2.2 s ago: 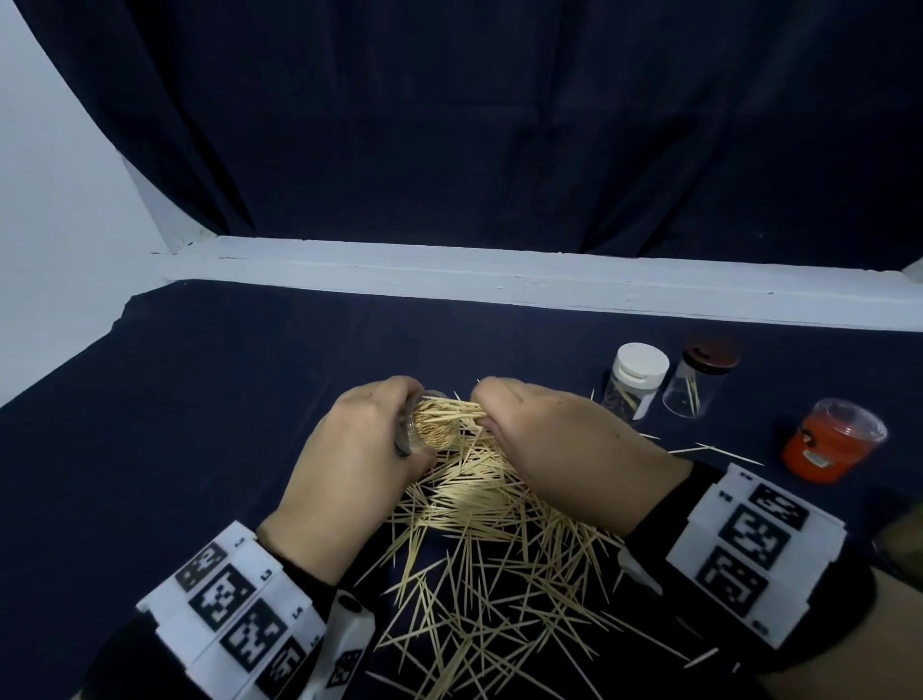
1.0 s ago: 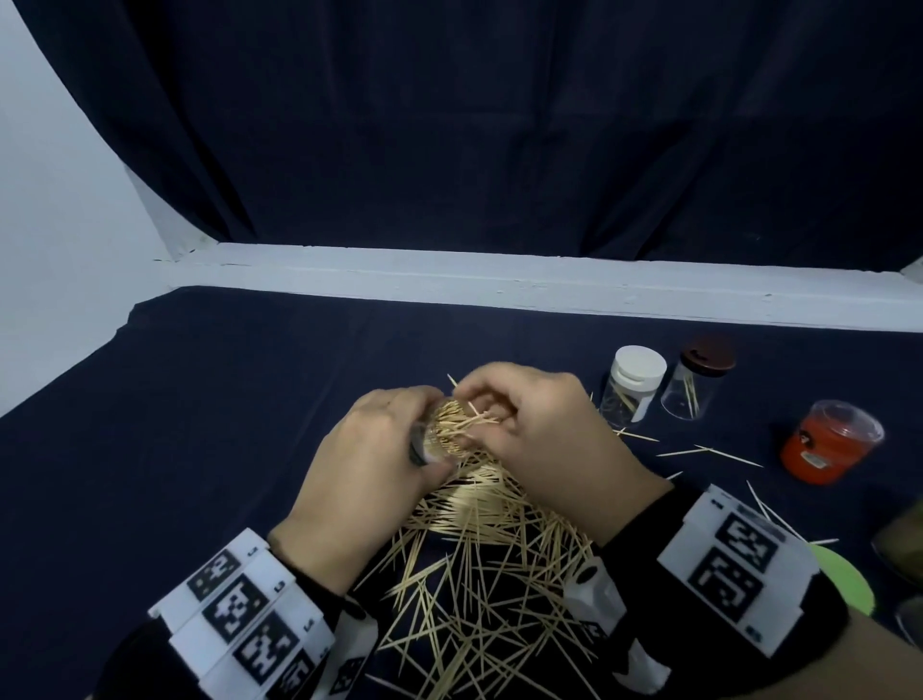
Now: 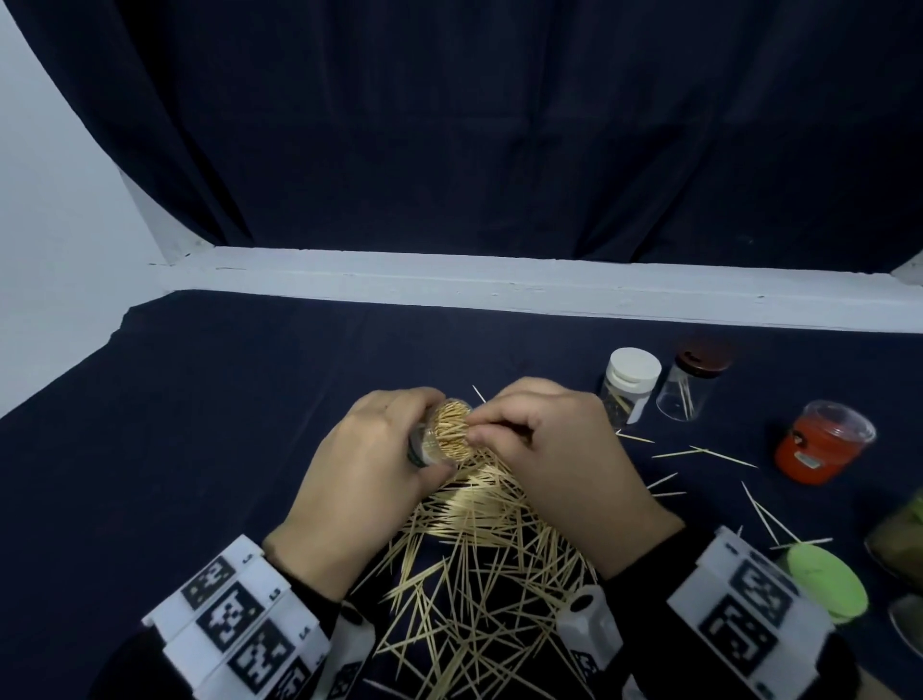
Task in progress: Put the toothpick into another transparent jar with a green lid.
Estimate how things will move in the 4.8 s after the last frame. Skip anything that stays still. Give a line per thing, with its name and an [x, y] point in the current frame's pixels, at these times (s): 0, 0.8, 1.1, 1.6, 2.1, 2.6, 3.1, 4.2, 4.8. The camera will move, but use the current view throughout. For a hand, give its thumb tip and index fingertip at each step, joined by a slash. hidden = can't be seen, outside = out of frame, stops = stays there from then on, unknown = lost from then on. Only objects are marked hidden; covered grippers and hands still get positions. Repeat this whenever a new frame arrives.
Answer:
open clear toothpick jar: [438, 434] [436, 434] [443, 434] [444, 434] [439, 420] [436, 414] [439, 413] [465, 428] [470, 431]
bunch of wooden toothpicks: [456, 427] [459, 425] [459, 424] [459, 427] [451, 418] [443, 412] hidden hidden hidden
left hand: [457, 472]/[450, 403] [457, 469]/[448, 403] [462, 472]/[456, 404] [462, 473]/[457, 404] [447, 461]/[442, 388] [458, 444]/[441, 382] [446, 454]/[435, 384] [479, 472]/[472, 401] [484, 475]/[477, 400]
right hand: [464, 430]/[460, 423] [457, 440]/[451, 411] [451, 439]/[441, 435] [456, 440]/[447, 438] [462, 434]/[444, 424] [449, 423]/[435, 412] [478, 404]/[463, 385] [652, 510]/[659, 481] [687, 486]/[679, 458]

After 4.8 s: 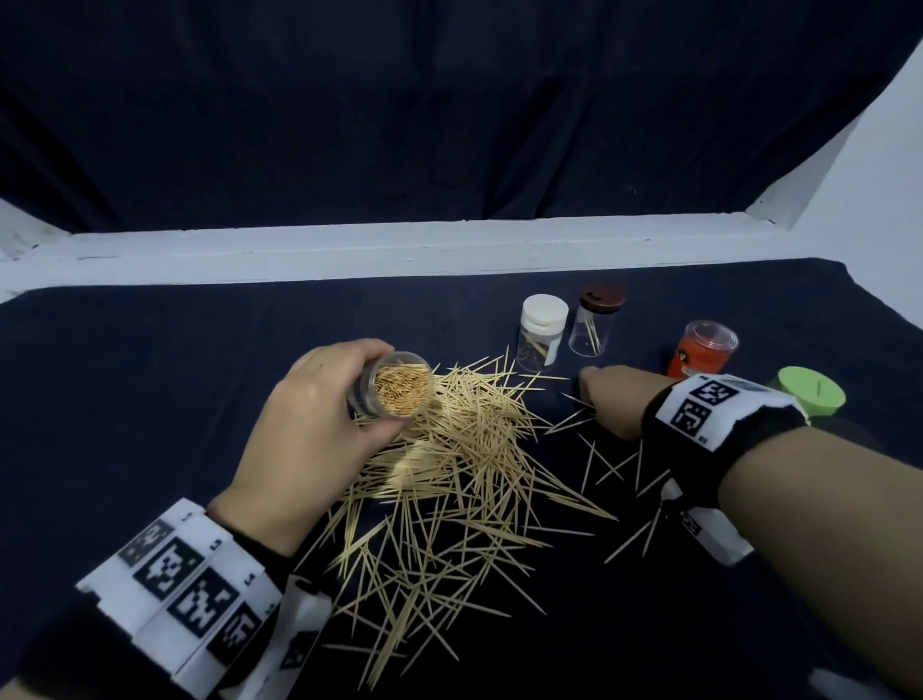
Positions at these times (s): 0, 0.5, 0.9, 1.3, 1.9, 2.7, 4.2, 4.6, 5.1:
open clear toothpick jar: [394, 387] [396, 389] [394, 388] [395, 390] [395, 388] [400, 390] [405, 405] [395, 401] [396, 400]
left hand: [413, 427]/[397, 356] [415, 432]/[401, 361] [416, 428]/[400, 361] [417, 429]/[401, 362] [419, 427]/[400, 362] [420, 428]/[403, 362] [409, 455]/[415, 384] [413, 439]/[407, 371] [417, 438]/[407, 369]
right hand: [599, 410]/[591, 388] [580, 439]/[574, 440] [542, 435]/[584, 447] [538, 504]/[563, 445] [497, 529]/[548, 470] [540, 484]/[534, 478] [466, 392]/[458, 395] [441, 382]/[433, 345] [415, 402]/[413, 356]

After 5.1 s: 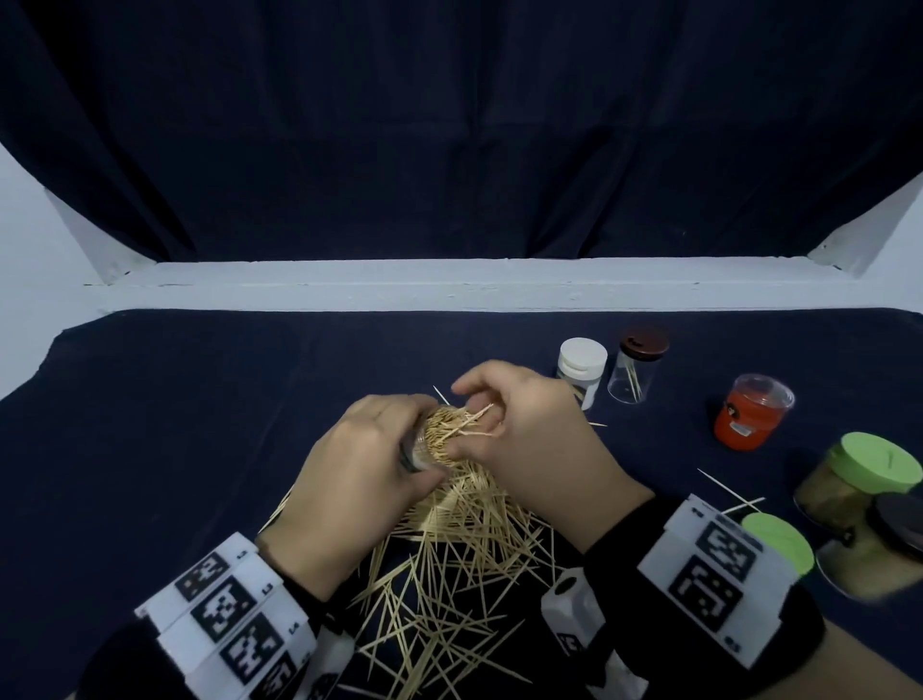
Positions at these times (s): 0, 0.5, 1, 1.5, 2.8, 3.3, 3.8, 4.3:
bunch of wooden toothpicks: [459, 426] [448, 431] [447, 431] [448, 435] [447, 436] [447, 434] [437, 425] [438, 431]
right hand: [445, 444]/[446, 399] [442, 438]/[439, 421] [455, 437]/[447, 435] [448, 448]/[438, 446] [453, 422]/[446, 429] [449, 440]/[448, 432] [454, 438]/[439, 406] [459, 438]/[432, 410]

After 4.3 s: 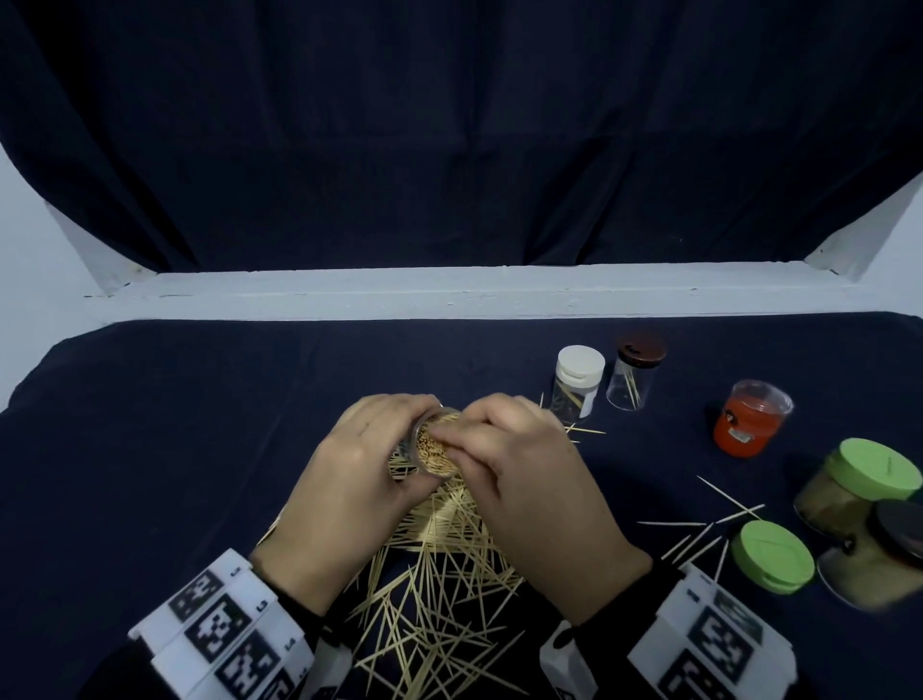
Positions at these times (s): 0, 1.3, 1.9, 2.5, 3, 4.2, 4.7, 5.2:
open clear toothpick jar: [434, 442] [427, 439] [383, 432] [401, 439] [403, 438] stops
left hand: [437, 483]/[439, 409] [441, 482]/[433, 410] [399, 468]/[386, 403] [416, 476]/[405, 407] [421, 477]/[406, 406] [423, 471]/[416, 411] stops
right hand: [457, 449]/[429, 421] [466, 448]/[446, 442] [499, 518]/[526, 479] [506, 490]/[509, 481] [521, 483]/[523, 496] [479, 429]/[453, 413] [435, 430]/[420, 365] [427, 427]/[421, 418]

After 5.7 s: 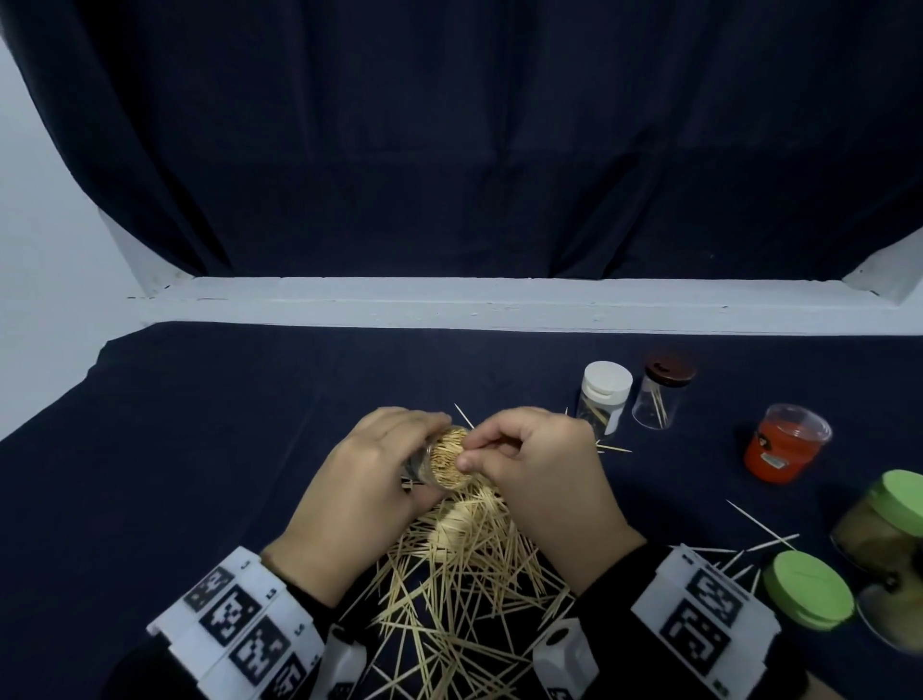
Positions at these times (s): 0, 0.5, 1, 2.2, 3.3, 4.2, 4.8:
open clear toothpick jar: [440, 459] [440, 464] [438, 459] [443, 453] [382, 459] [402, 459] [416, 465]
bunch of wooden toothpicks: hidden hidden hidden hidden hidden [475, 462] [438, 445]
left hand: [449, 497]/[448, 426] [441, 505]/[451, 433] [461, 507]/[457, 428] [457, 495]/[457, 419] [394, 497]/[387, 429] [412, 494]/[410, 430] [426, 498]/[425, 435]
right hand: [455, 458]/[459, 450] [470, 449]/[455, 446] [467, 454]/[457, 447] [453, 461]/[447, 463] [435, 532]/[453, 494] [460, 466]/[465, 468] [450, 441]/[441, 442]

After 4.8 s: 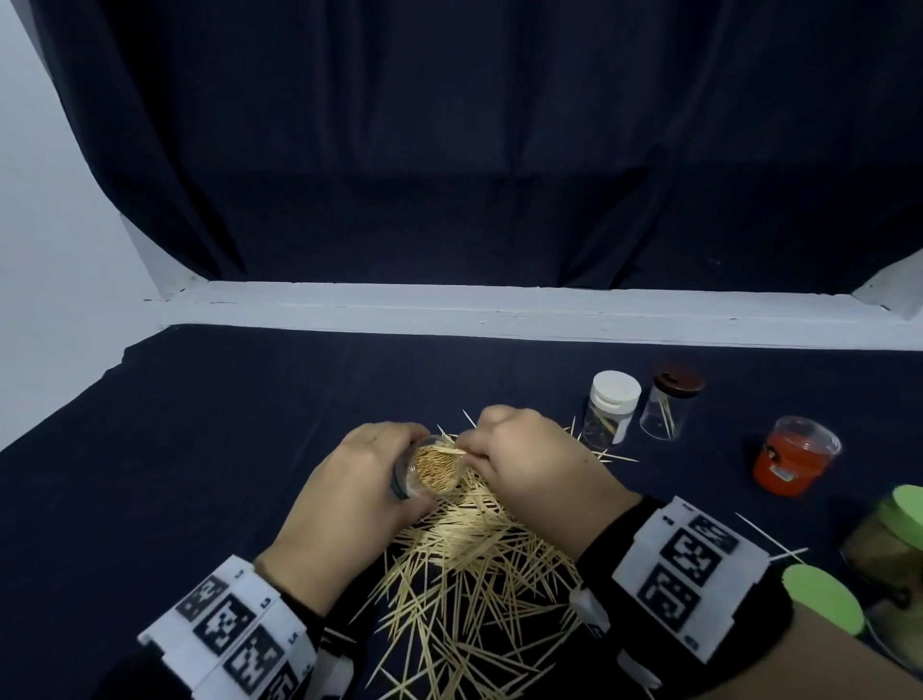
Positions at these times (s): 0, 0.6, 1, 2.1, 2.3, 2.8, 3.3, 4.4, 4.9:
open clear toothpick jar: [427, 469] [429, 469] [433, 466] [438, 470] [439, 469] [439, 471] [440, 471] [441, 475] [445, 477]
bunch of wooden toothpicks: hidden hidden hidden hidden hidden [550, 493] [510, 450] [480, 465] [465, 466]
left hand: [437, 502]/[436, 440] [448, 508]/[444, 439] [449, 506]/[445, 438] [448, 504]/[445, 435] [452, 507]/[447, 435] [450, 504]/[447, 436] [456, 504]/[451, 437] [458, 510]/[453, 442] [465, 516]/[462, 448]
right hand: [461, 446]/[452, 447] [447, 453]/[449, 427] [450, 453]/[449, 444] [536, 523]/[544, 491] [542, 512]/[555, 508] [561, 495]/[560, 495] [505, 450]/[518, 451] [483, 472]/[475, 460] [472, 460]/[462, 450]

